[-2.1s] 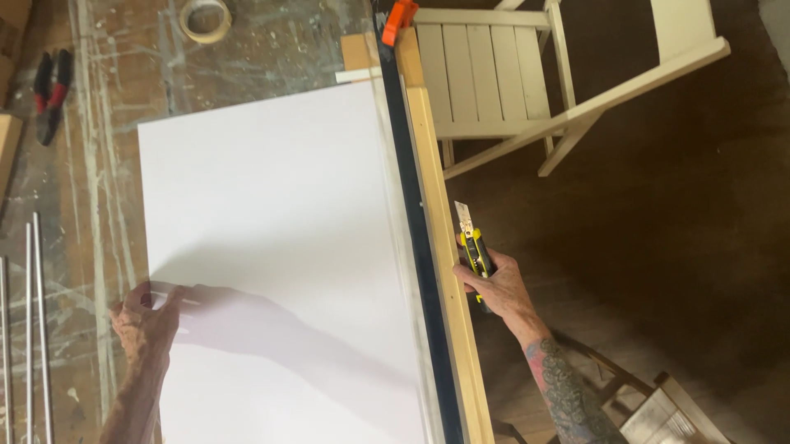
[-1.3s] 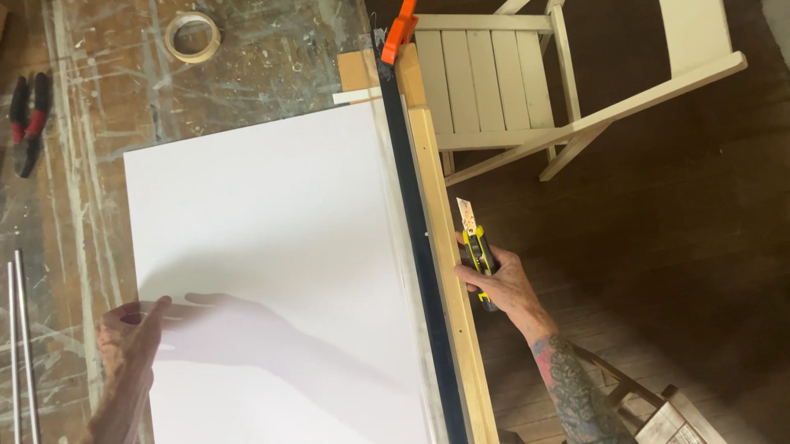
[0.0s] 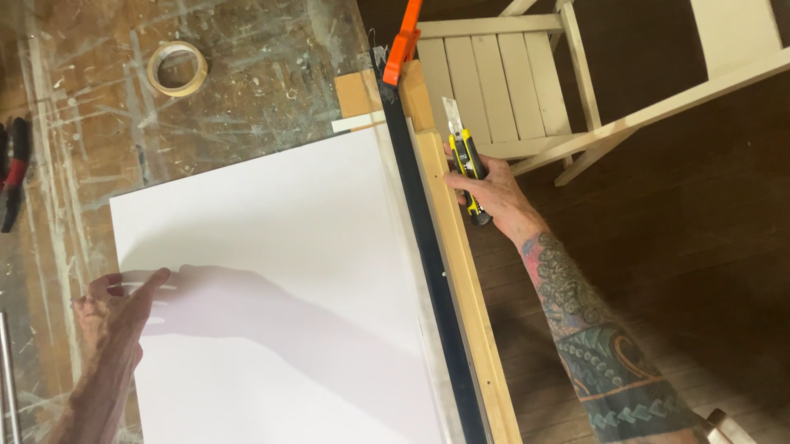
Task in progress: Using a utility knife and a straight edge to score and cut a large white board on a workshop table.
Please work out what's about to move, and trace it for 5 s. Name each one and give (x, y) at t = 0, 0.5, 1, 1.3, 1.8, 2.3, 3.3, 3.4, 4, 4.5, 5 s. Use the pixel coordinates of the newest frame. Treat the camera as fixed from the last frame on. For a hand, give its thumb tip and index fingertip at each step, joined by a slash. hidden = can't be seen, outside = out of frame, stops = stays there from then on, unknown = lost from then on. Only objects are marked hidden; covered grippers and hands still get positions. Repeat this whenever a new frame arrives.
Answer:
yellow and black utility knife: (467, 158) (484, 192) (519, 314) (523, 351) (523, 353) (523, 355) (481, 243) (483, 240) (482, 238) (483, 198) (477, 196)
large white board: (276, 327) (273, 323) (274, 345) (270, 340) (280, 335) (270, 343) (279, 338) (280, 336) (279, 336) (288, 335) (286, 335)
left hand: (167, 273)/(117, 279) (150, 319)/(142, 315) (172, 411)/(142, 405) (177, 421)/(143, 404) (189, 422)/(145, 404) (197, 429)/(150, 409) (177, 354)/(133, 355) (180, 352)/(136, 348) (187, 349)/(143, 350) (177, 332)/(129, 332) (172, 328)/(135, 326)
right hand: (444, 176)/(440, 153) (460, 215)/(456, 189) (499, 348)/(481, 296) (508, 393)/(489, 327) (505, 394)/(488, 331) (506, 396)/(487, 330) (464, 257)/(463, 249) (461, 253)/(463, 243) (462, 254)/(475, 254) (457, 217)/(455, 188) (454, 215)/(451, 178)

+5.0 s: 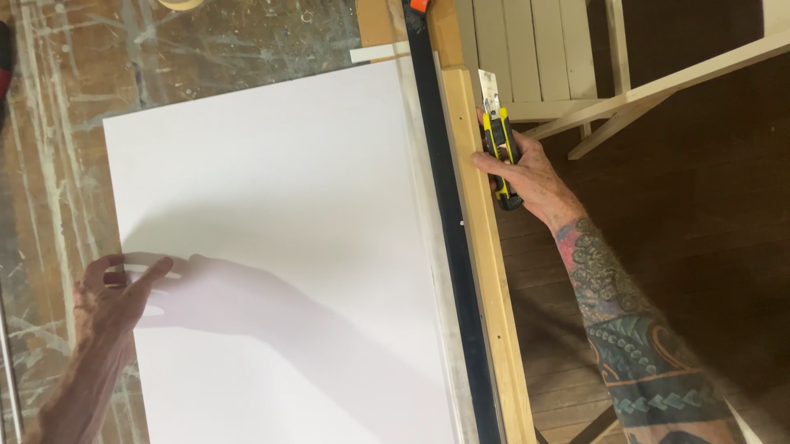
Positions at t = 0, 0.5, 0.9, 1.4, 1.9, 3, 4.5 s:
yellow and black utility knife: (499, 138) (495, 140) (518, 205) (539, 345) (520, 382) (514, 380) (504, 372)
large white board: (284, 284) (268, 277) (277, 304) (277, 304) (277, 304) (282, 306) (285, 302)
left hand: (166, 262)/(126, 258) (179, 268)/(128, 261) (344, 343)/(308, 282) (463, 384)/(455, 291) (465, 383)/(453, 290) outside (175, 348)/(146, 355)
right hand: (473, 157)/(472, 119) (470, 159)/(477, 150) (483, 230)/(489, 193) (502, 375)/(518, 327) (480, 419)/(518, 364) (486, 418)/(519, 376) (486, 421)/(517, 326)

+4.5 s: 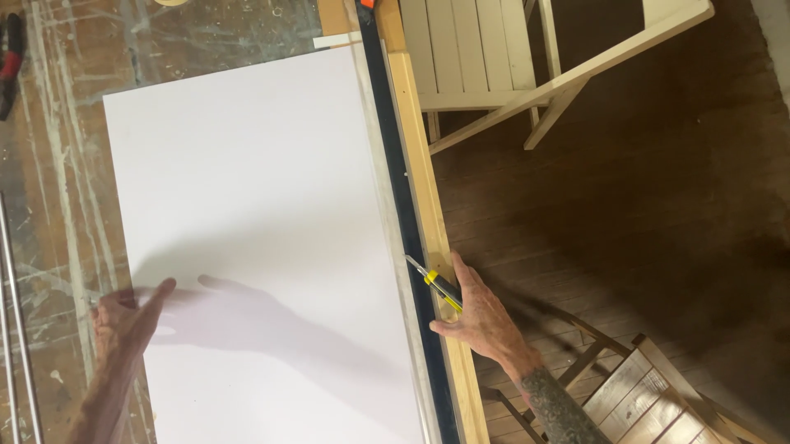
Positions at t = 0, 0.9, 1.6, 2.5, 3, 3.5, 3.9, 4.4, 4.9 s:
yellow and black utility knife: (443, 289) (439, 281) (441, 282) (444, 277) (446, 287) (446, 286) (451, 290) (449, 291) (477, 336)
left hand: (169, 283)/(142, 294) (170, 168)/(114, 180) (177, 194)/(120, 177) (402, 233)/(389, 167) (406, 246)/(393, 158) (406, 249)/(393, 161) (406, 250)/(392, 162) (409, 259)/(392, 162) (407, 258)/(391, 161)
right hand: (429, 327)/(454, 253) (426, 325)/(452, 238) (429, 324)/(454, 240) (428, 321)/(451, 243) (424, 320)/(445, 257) (425, 319)/(449, 256) (428, 319)/(448, 272) (425, 316)/(447, 269) (446, 357)/(470, 322)

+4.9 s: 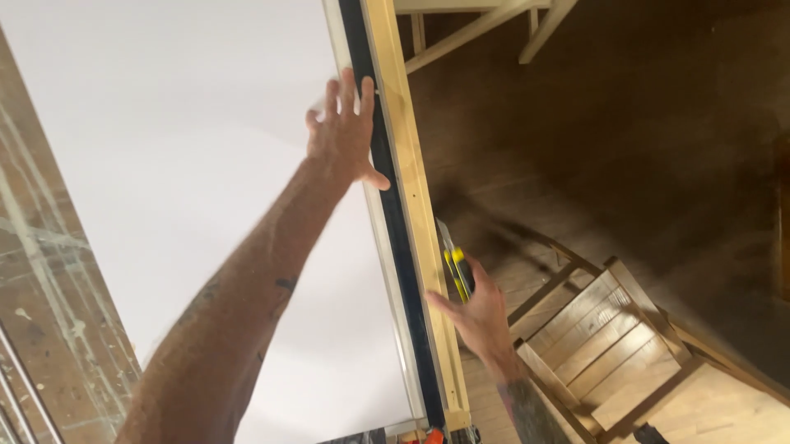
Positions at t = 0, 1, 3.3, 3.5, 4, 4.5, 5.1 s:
yellow and black utility knife: (458, 270) (467, 391) (507, 361) (475, 268) (411, 19) (407, 1) (394, 7)
large white board: (225, 191) (225, 191) (225, 191) (225, 191) (225, 191) (225, 191) (236, 177)
left hand: (387, 193)/(366, 79) (378, 202)/(356, 126) (402, 239)/(387, 152) (402, 242)/(386, 154) (405, 244)/(385, 155) (270, 137)/(219, 92) (97, 86)/(42, 104)
right hand: (427, 292)/(452, 256) (429, 403)/(463, 378) (471, 352)/(500, 339) (430, 280)/(463, 266) (364, 61)/(407, 46) (362, 47)/(406, 8) (363, 48)/(391, 1)

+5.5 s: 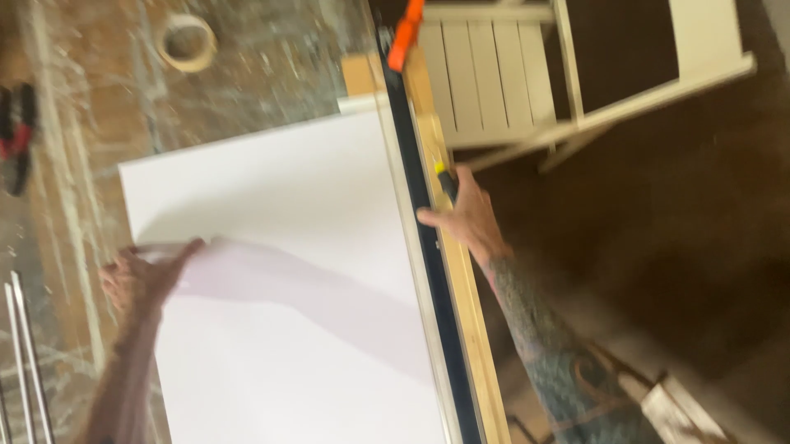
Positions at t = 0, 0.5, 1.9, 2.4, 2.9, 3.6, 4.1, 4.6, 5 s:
yellow and black utility knife: (446, 180) (444, 172) (441, 170) (440, 172) (439, 171) (438, 169) (438, 174) (439, 126) (420, 113)
left hand: (195, 241)/(134, 248) (188, 288)/(144, 298) (281, 417)/(220, 405) (456, 394)/(440, 298) (440, 381)/(438, 295) (440, 385)/(445, 293) (441, 378)/(439, 295) (449, 357)/(444, 295) (451, 351)/(444, 293)
right hand: (419, 212)/(445, 167) (421, 213)/(442, 175) (417, 207)/(441, 170) (417, 210)/(439, 172) (408, 206)/(442, 164) (409, 205)/(445, 150) (413, 210)/(437, 175) (432, 150)/(446, 111) (419, 129)/(420, 92)

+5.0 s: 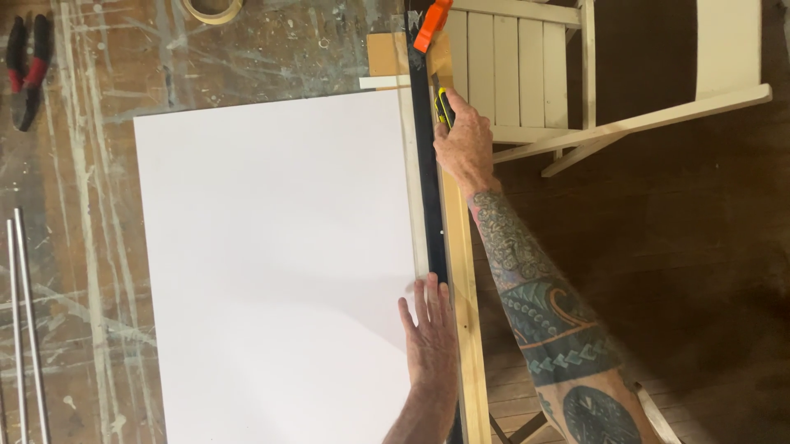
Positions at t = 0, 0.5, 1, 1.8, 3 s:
yellow and black utility knife: (444, 109) (437, 113) (439, 119) (444, 152) (453, 273)
left hand: (444, 342)/(445, 286) (438, 342)/(445, 286) (437, 343)/(445, 285) (432, 368)/(445, 286) (443, 385)/(443, 282)
right hand: (442, 124)/(447, 88) (433, 132)/(440, 96) (437, 140)/(441, 104) (443, 174)/(446, 140) (455, 296)/(455, 258)

